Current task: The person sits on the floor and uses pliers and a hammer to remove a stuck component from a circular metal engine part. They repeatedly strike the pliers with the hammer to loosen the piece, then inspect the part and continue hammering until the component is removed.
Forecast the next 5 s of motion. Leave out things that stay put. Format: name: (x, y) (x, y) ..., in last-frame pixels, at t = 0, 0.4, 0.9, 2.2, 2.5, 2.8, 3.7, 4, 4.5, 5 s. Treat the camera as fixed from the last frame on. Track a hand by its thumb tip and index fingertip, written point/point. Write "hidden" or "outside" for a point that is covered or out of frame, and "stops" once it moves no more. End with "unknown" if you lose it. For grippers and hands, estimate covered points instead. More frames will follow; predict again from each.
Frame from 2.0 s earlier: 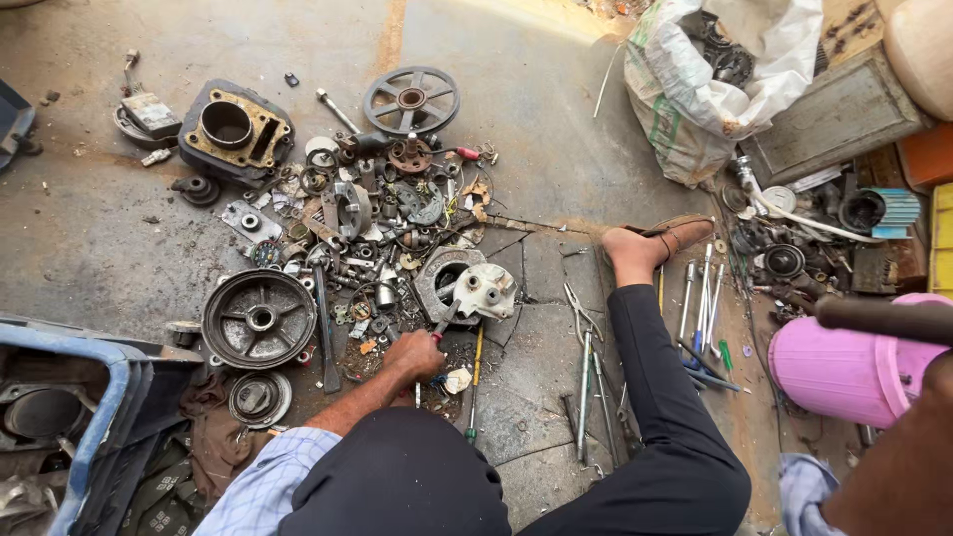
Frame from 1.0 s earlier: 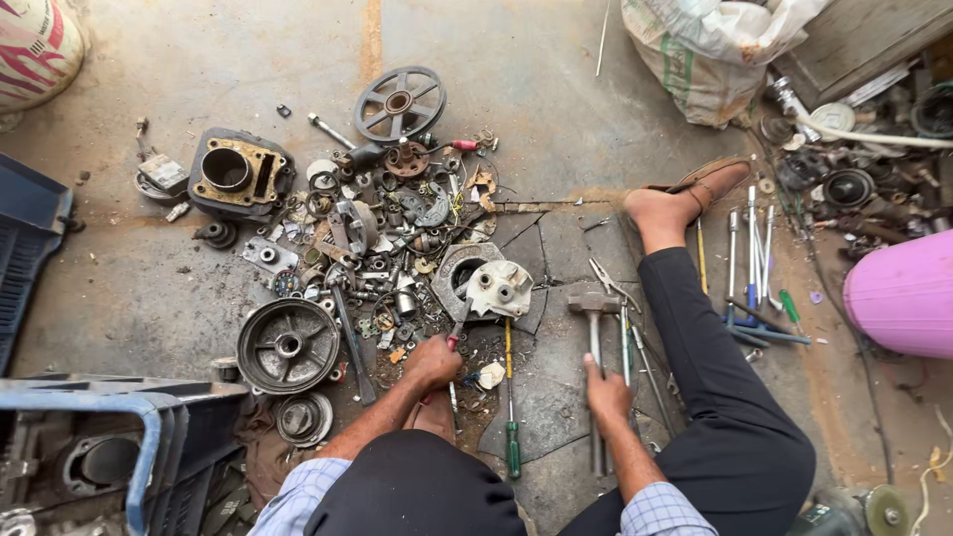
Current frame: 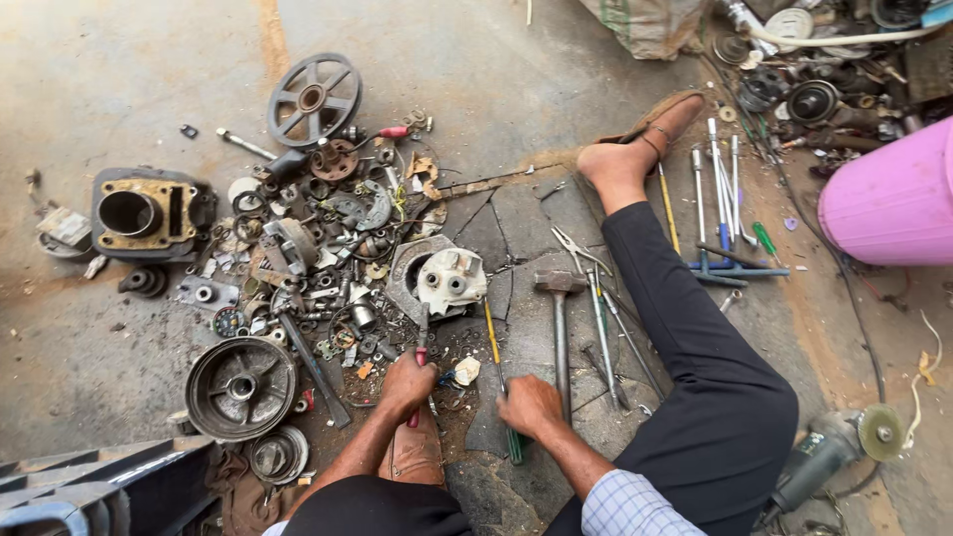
red-handled pliers: (421, 354) (419, 358) (421, 358) (420, 352) (423, 358) (421, 360) (427, 381) (410, 384) (400, 381) (393, 390)
round whitish metal engine cover: (451, 280) (448, 283) (451, 282) (450, 281) (452, 286) (452, 287) (421, 288) (397, 292) (390, 296) (385, 295)
green-handled screwdriver with yellow shaft: (500, 378) (614, 308) (631, 309) stops
left hand: (430, 372)/(421, 364) (430, 367)/(419, 365) (435, 374)/(425, 365) (429, 373)/(419, 363) (426, 383)/(415, 367) (438, 376)/(420, 368) (449, 383)/(444, 380) (414, 376)/(425, 381) (379, 380)/(424, 377) (399, 393)/(408, 388)
right hand: (500, 397)/(514, 400) (596, 341)/(614, 338) (479, 323)/(492, 281) (478, 327)/(488, 284) (479, 324)/(488, 280) (481, 322)/(486, 276) (528, 394)/(529, 368) (530, 394)/(533, 369) (538, 398)/(542, 377) (538, 395)/(542, 376)

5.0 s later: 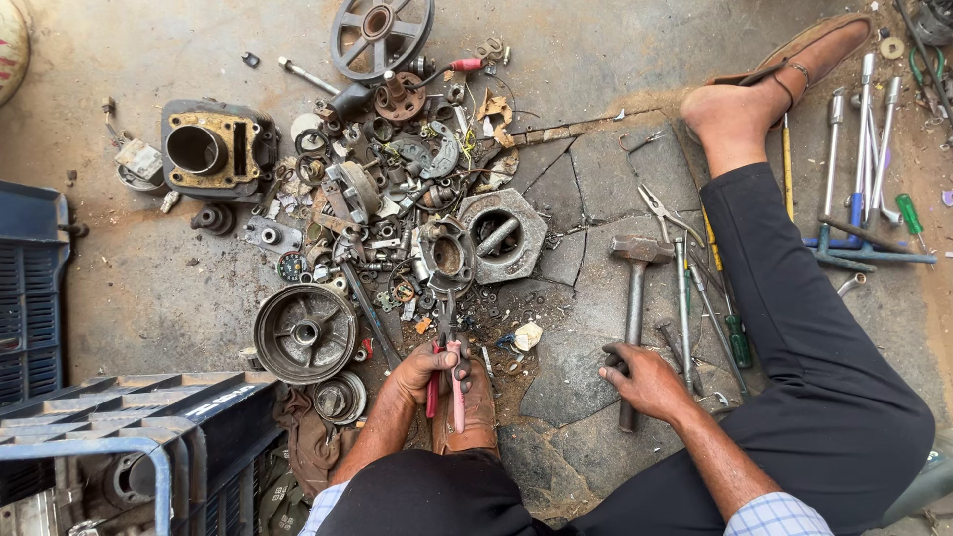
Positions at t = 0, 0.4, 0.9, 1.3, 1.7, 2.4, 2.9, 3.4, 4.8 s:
red-handled pliers: (448, 353) (449, 351) (449, 350) (449, 351) (455, 352) (499, 351) (482, 339) (486, 326) (502, 321)
round whitish metal engine cover: (445, 253) (447, 252) (449, 253) (451, 254) (456, 254) (510, 257) (510, 250) (523, 243) (522, 234)
left hand: (454, 358)/(464, 352) (454, 358)/(466, 349) (456, 358)/(469, 350) (462, 359)/(471, 351) (470, 357)/(475, 351) (514, 359)/(504, 359) (503, 347)/(493, 355) (504, 333)/(488, 332) (515, 334)/(508, 323)
right hand: (601, 374)/(608, 352) (603, 372)/(609, 351) (603, 373)/(608, 351) (602, 372)/(609, 351) (601, 372)/(609, 351) (598, 371)/(605, 348) (598, 371)/(603, 348) (597, 372)/(603, 350) (532, 260)/(568, 214)

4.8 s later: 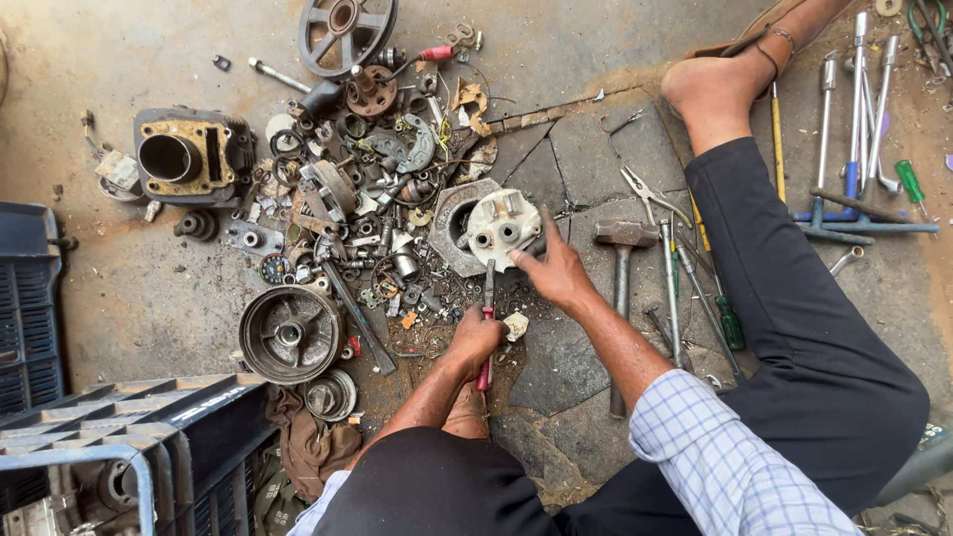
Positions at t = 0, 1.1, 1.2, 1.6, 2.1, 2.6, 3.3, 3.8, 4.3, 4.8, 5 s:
metal-handled hammer: (621, 293) (621, 293) (621, 293) (621, 293) (621, 293) (615, 305) (682, 268) (622, 331) (579, 312) (689, 316) outside
red-handled pliers: (488, 316) (492, 314) (494, 317) (491, 318) (497, 317) (495, 318) (496, 316) (497, 318) (508, 343) (494, 320) (495, 322)
round whitish metal engine cover: (503, 226) (506, 219) (507, 222) (507, 226) (506, 222) (509, 225) (507, 226) (506, 229) (520, 257) (511, 230) (514, 236)
small whitish broken fragment: (515, 326) (515, 326) (515, 326) (546, 315) (575, 159) stops
left hand: (502, 328)/(495, 317) (503, 326)/(493, 312) (500, 329)/(491, 312) (499, 330)/(491, 316) (505, 329)/(497, 316) (505, 332)/(499, 318) (498, 335)/(497, 328) (500, 335)/(499, 332) (511, 337)/(508, 334) (500, 337)/(499, 335) (498, 339)/(497, 340)
right hand: (513, 253)/(549, 203) (537, 253)/(551, 217) (532, 291)/(544, 265) (542, 312)/(555, 284) (601, 332)/(638, 330) (600, 317)/(601, 312) (653, 337)/(617, 314) (638, 362)/(612, 368) (584, 311)/(600, 322) (724, 358)/(675, 354) (924, 438)/(810, 362)

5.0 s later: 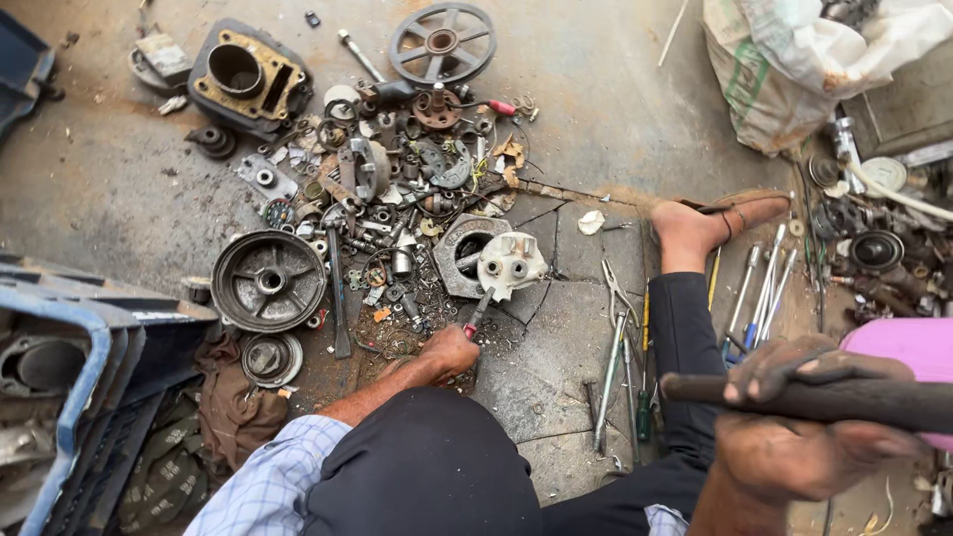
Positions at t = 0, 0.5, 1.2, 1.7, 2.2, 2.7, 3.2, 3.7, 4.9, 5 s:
metal-handled hammer: (901, 402) (610, 348) (566, 384) (555, 387) stops
red-handled pliers: (468, 332) (472, 335) (462, 346) (470, 355) (464, 367) (478, 399) (481, 410) (478, 412) (484, 412) (490, 413)
round whitish metal engine cover: (511, 264) (515, 265) (509, 260) (528, 263) (539, 281) (554, 311) (565, 317) (560, 320) stops
left hand: (467, 347)/(463, 349) (470, 354)/(464, 356) (479, 371)/(471, 365) (468, 376)/(474, 382) (460, 398)/(473, 403) (468, 423)/(488, 428) (468, 435)/(495, 439) (469, 443)/(496, 445) (486, 444)/(493, 439) (494, 448)/(497, 440)
right hand: (829, 416)/(762, 372) (616, 363)/(590, 390) (542, 388)/(548, 403) (522, 400)/(526, 414) (553, 356)/(560, 354) (588, 302)/(584, 287) (598, 300)/(604, 286) (593, 304)/(602, 290) (591, 306)/(593, 292) (591, 302)/(586, 288)

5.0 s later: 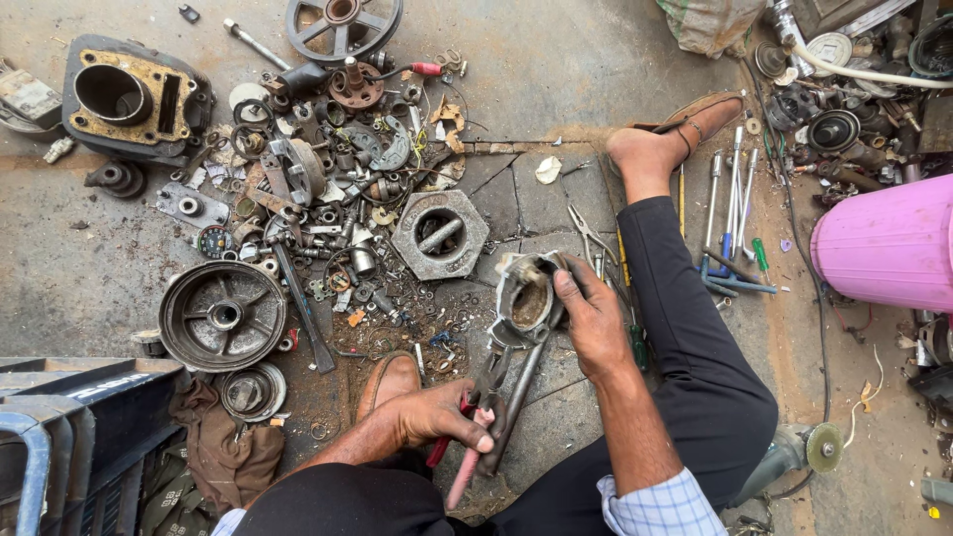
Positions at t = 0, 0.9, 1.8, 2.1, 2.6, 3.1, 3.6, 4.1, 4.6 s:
red-handled pliers: (476, 411) (450, 325) (448, 320) (447, 318) (443, 324) (438, 324) (439, 346) (436, 329) (434, 358)
round whitish metal engine cover: (527, 299) (463, 235) (468, 231) (468, 228) (467, 236) (462, 235) (453, 256) (462, 239) (462, 241)
left hand: (487, 447)/(489, 435) (464, 338)/(453, 341) (465, 333)/(449, 320) (463, 334)/(443, 334) (451, 344)/(438, 329) (444, 348)/(433, 331) (446, 366)/(437, 353) (449, 353)/(446, 336) (433, 390)/(439, 371)
right hand: (558, 274)/(550, 258) (520, 331)/(513, 322) (519, 366)/(540, 367) (523, 356)/(527, 358) (513, 356)/(516, 359) (513, 371)/(517, 369) (509, 371)/(517, 367) (509, 370)/(517, 366) (505, 371)/(524, 374)

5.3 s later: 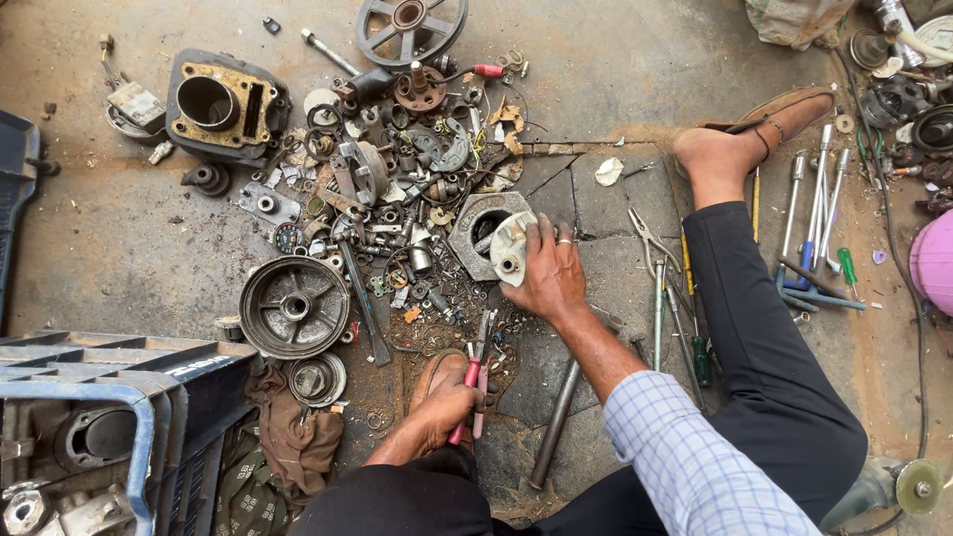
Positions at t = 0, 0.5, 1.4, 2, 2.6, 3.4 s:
red-handled pliers: (476, 372) (471, 370) (512, 381) (547, 390) stops
round whitish metal engine cover: (514, 247) (490, 237) (492, 247) stops
dark steel chisel: (363, 302) (363, 302) (363, 302) (363, 302) (359, 286) (399, 252)
left hand: (481, 400)/(491, 383) (476, 400)/(483, 375) (514, 414)/(500, 388) (420, 335)/(402, 331) (378, 314)/(367, 320) (437, 267)/(421, 244)
right hand: (506, 290)/(535, 221) (500, 289)/(487, 224) (565, 407)/(578, 368) (571, 390)/(590, 380) (561, 380)/(581, 373) (557, 376)/(573, 363)

